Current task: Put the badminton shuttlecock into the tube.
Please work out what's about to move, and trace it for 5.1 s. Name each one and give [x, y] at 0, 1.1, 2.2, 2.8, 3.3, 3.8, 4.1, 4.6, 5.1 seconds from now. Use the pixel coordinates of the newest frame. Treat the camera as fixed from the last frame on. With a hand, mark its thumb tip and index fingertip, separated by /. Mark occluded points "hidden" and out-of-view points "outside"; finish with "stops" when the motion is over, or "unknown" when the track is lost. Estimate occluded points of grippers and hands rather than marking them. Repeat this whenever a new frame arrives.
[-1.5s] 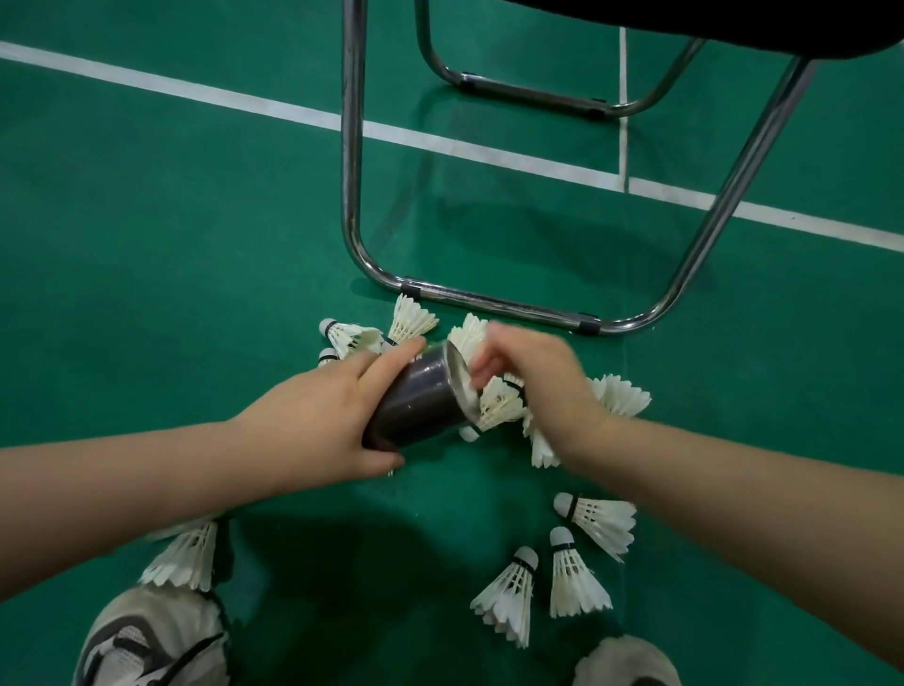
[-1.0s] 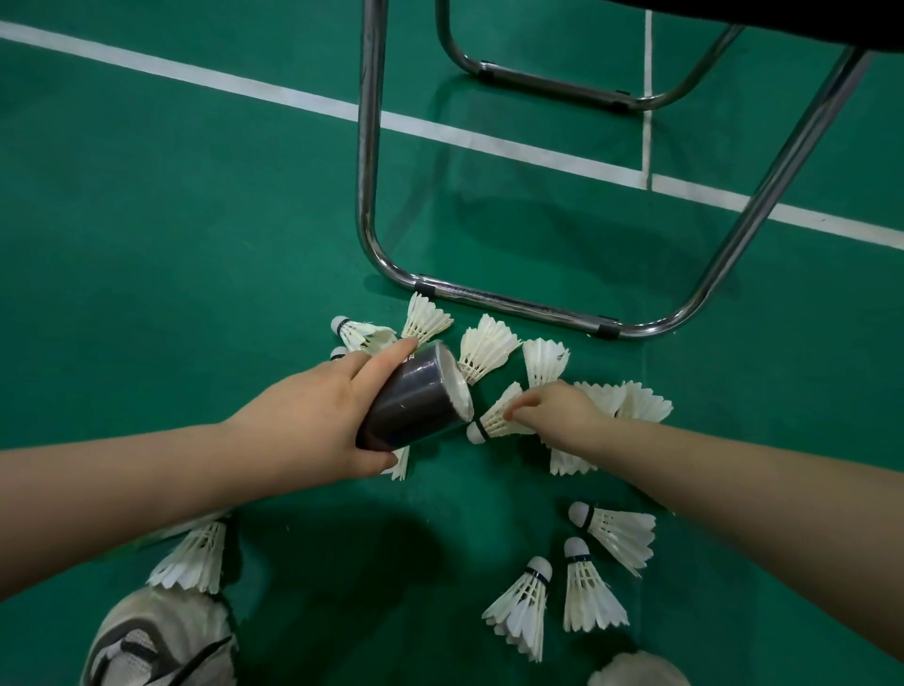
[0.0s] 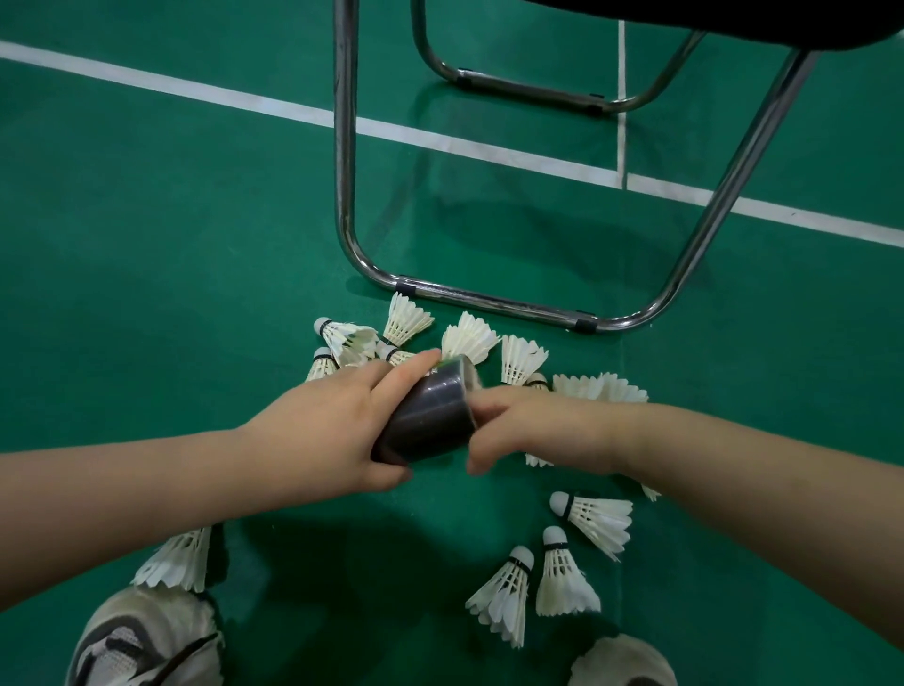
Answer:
green shuttlecock tube with dark end: [421, 416] [509, 401] [526, 428] [529, 437] [511, 430] [513, 428] [526, 433] [549, 482] [555, 466]
white shuttlecock: hidden [548, 444] [606, 423] hidden hidden hidden hidden hidden hidden
white shuttlecock: [537, 385] [537, 385] [537, 385] [537, 385] [542, 416] [579, 414] [590, 418] hidden hidden
left hand: [422, 463]/[443, 330] [500, 455]/[529, 326] [521, 480]/[553, 350] [525, 488]/[550, 364] [505, 479]/[530, 356] [508, 478]/[535, 355] [525, 484]/[551, 355] [543, 523]/[591, 400] [547, 508]/[582, 386]
right hand: [453, 466]/[419, 445] [558, 424]/[559, 423] [620, 397]/[570, 422] [589, 394]/[582, 410] [564, 423]/[544, 407] [594, 417]/[596, 414] [641, 398]/[610, 406] [554, 542]/[508, 485] [637, 482]/[645, 486]

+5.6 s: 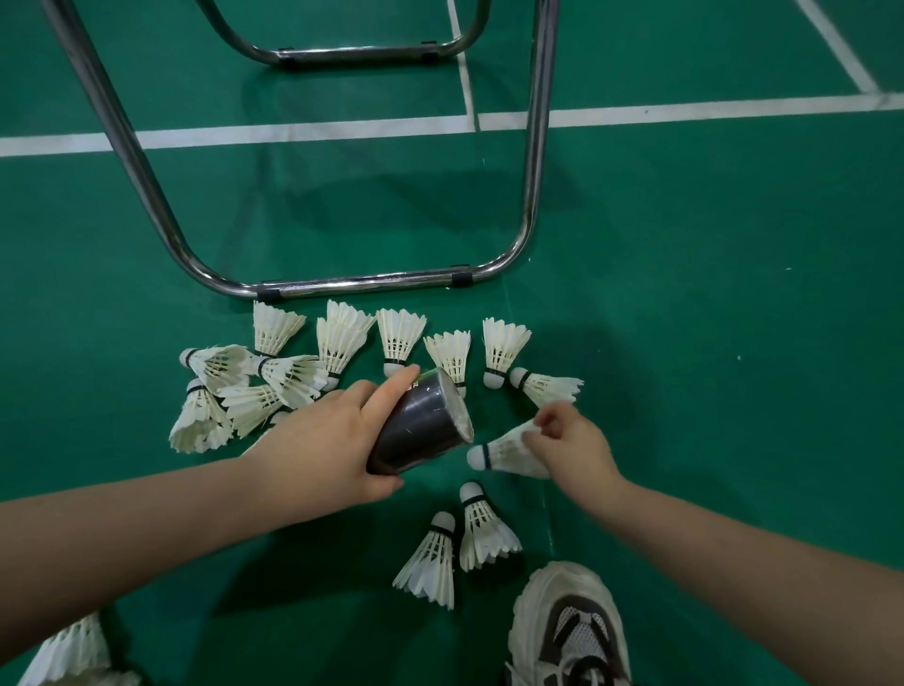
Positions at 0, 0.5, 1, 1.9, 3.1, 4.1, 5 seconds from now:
green shuttlecock tube with dark end: [412, 427] [401, 424] [421, 447] [437, 408] [441, 415] [445, 396] [421, 377]
white shuttlecock: [510, 453] [450, 396] hidden hidden hidden hidden hidden
white shuttlecock: [547, 388] [547, 388] [547, 388] [545, 394] [483, 374] hidden hidden
white shuttlecock: [501, 349] [501, 349] [501, 349] [501, 349] [501, 349] [501, 349] [449, 324]
left hand: [418, 469]/[421, 342] [410, 470]/[411, 337] [425, 489]/[445, 351] [446, 446]/[443, 321] [454, 453]/[454, 327] [456, 441]/[437, 311] [434, 422]/[403, 293]
right hand: [526, 431]/[532, 425] [447, 390]/[449, 393] [419, 508]/[384, 458] [567, 383]/[572, 375] [474, 401]/[444, 411] [524, 342]/[532, 307] [442, 320]/[437, 348]

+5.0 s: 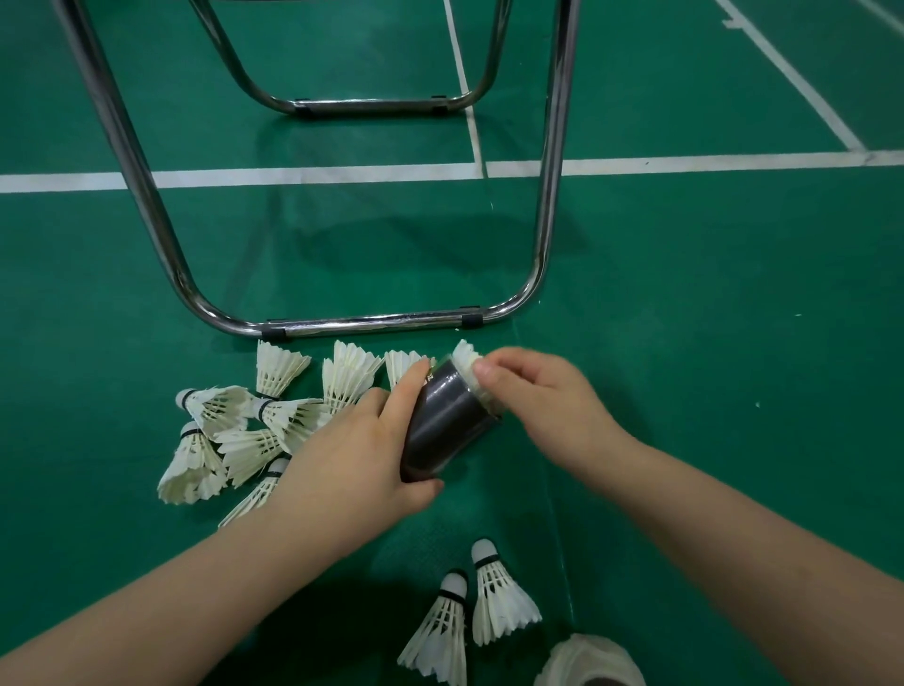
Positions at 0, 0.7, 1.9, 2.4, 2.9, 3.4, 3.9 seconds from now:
green shuttlecock tube with dark end: [442, 423] [441, 430] [433, 424] [430, 439] [400, 426] [386, 408] [392, 409]
white shuttlecock: [405, 366] [405, 366] [405, 366] [405, 366] [405, 366] [424, 357] [448, 346]
left hand: [454, 472]/[425, 333] [456, 479]/[420, 348] [451, 473]/[411, 340] [454, 486]/[412, 350] [422, 471]/[373, 340] [406, 453]/[356, 330] [414, 454]/[361, 332]
right hand: [466, 362]/[462, 391] [448, 322]/[449, 376] [440, 356]/[440, 392] [435, 476]/[416, 463] [431, 336]/[429, 357] [420, 385]/[419, 381] [454, 319]/[465, 336]

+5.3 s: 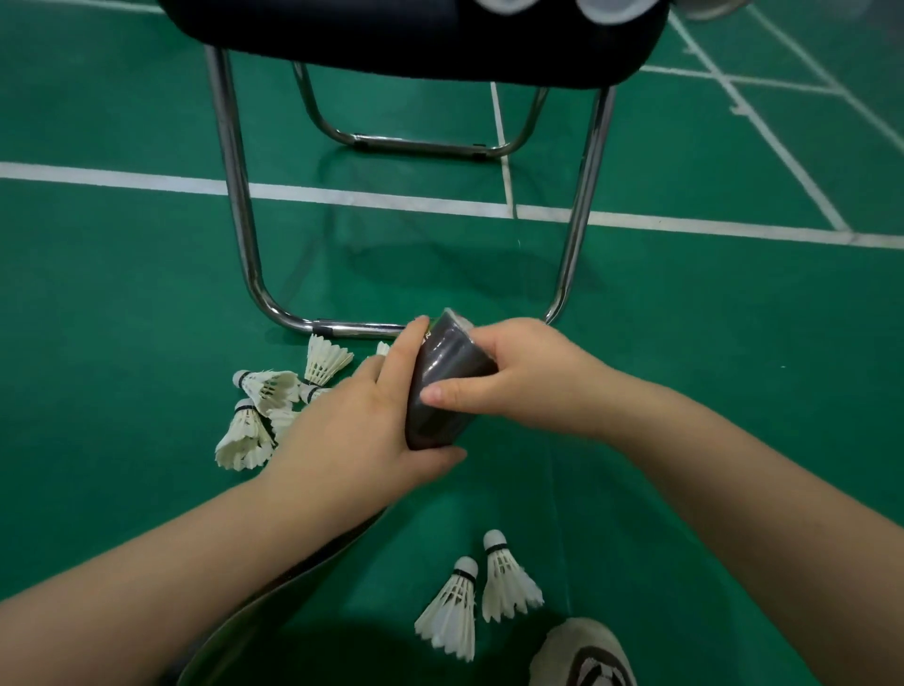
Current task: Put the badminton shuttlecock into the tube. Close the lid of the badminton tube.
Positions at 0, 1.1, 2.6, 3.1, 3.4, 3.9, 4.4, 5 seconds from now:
green shuttlecock tube with dark end: [435, 413] hidden outside outside outside outside outside hidden

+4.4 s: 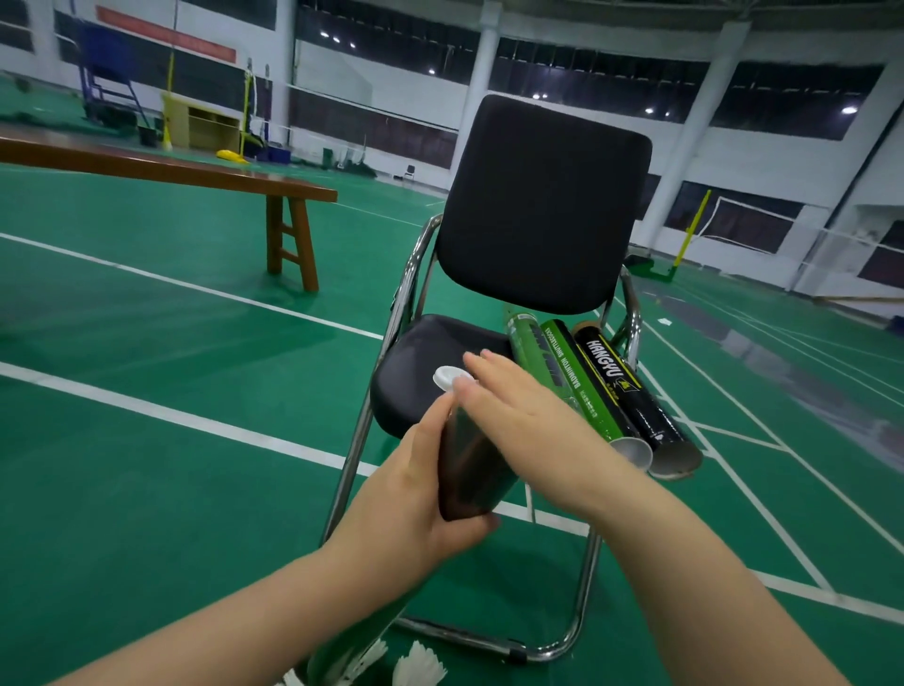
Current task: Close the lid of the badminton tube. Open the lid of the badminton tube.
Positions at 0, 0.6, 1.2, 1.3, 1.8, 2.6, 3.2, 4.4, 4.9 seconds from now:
green shuttlecock tube with dark end: [463, 488] [457, 419] [567, 280] [579, 294] [545, 366] [505, 373] [508, 394] stops
black HANGYU tube: [631, 396] [631, 396] [631, 396] [631, 396] [631, 396] [631, 396] [627, 390] [232, 410] [92, 637]
white tube lid: [500, 408] [528, 393] [623, 345] [633, 366] [559, 424] [499, 428] [505, 424] stops
left hand: [501, 516]/[468, 394] [487, 476]/[499, 330] [563, 336]/[567, 201] [578, 352]/[559, 234] [509, 399]/[512, 375] [527, 373]/[510, 351] [629, 472]/[641, 391] [415, 503]/[448, 411] [258, 679]/[284, 577]
right hand: [451, 376]/[455, 340] [481, 442]/[478, 310] [587, 368]/[641, 278] [601, 383]/[654, 305] [550, 437]/[568, 380] [520, 405]/[543, 372] [650, 427]/[686, 431] [455, 461]/[453, 426] [285, 612]/[288, 584]

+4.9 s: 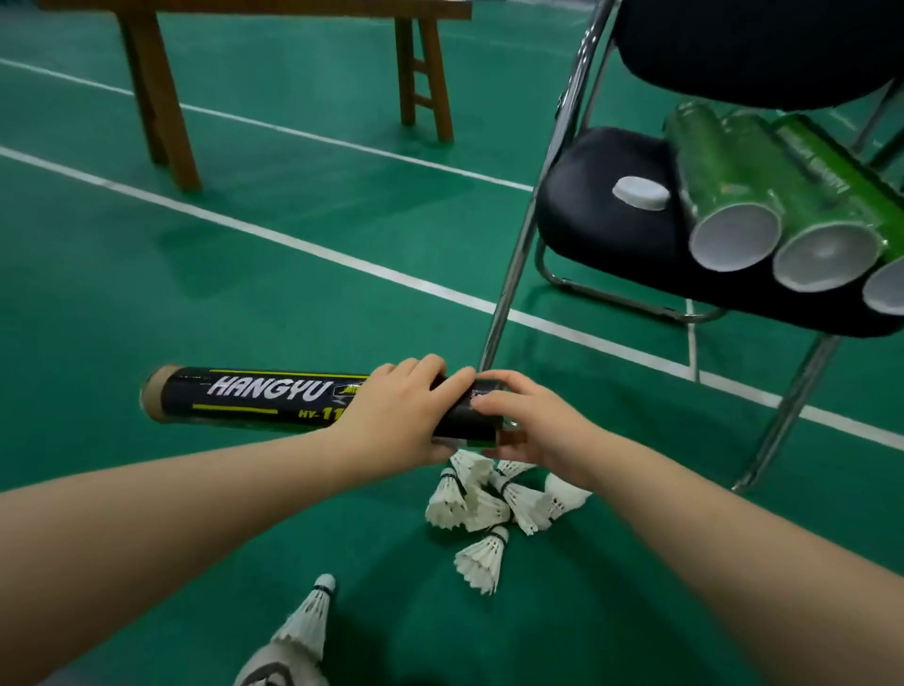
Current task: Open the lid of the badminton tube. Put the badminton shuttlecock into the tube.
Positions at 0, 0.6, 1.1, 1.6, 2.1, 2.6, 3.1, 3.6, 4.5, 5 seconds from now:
black HANGYU tube: [318, 400] [293, 468] [302, 485] [327, 477] [329, 479] [332, 481] [345, 480] [367, 486] [355, 465] [343, 466]
white shuttlecock: [564, 495] [564, 495] [564, 495] [564, 495] [564, 495] [566, 499] [528, 465] [497, 444] [435, 503] [435, 503]
white shuttlecock: [525, 505] [511, 492] [503, 461] hidden hidden hidden hidden hidden hidden hidden
left hand: [444, 452]/[461, 376] [395, 501]/[398, 437] [404, 505]/[407, 444] [425, 504]/[425, 447] [423, 514]/[425, 447] [421, 518]/[425, 449] [439, 518]/[439, 453] [461, 539]/[478, 468] [447, 488]/[439, 425] [437, 494]/[431, 425]
right hand: [467, 402]/[466, 381] [527, 493]/[530, 497] [525, 463]/[522, 460] [421, 472]/[411, 468] [559, 470]/[568, 461] [598, 488]/[594, 498] [552, 458]/[548, 468] [491, 448]/[488, 456] [453, 454]/[445, 454] [491, 428]/[478, 433]

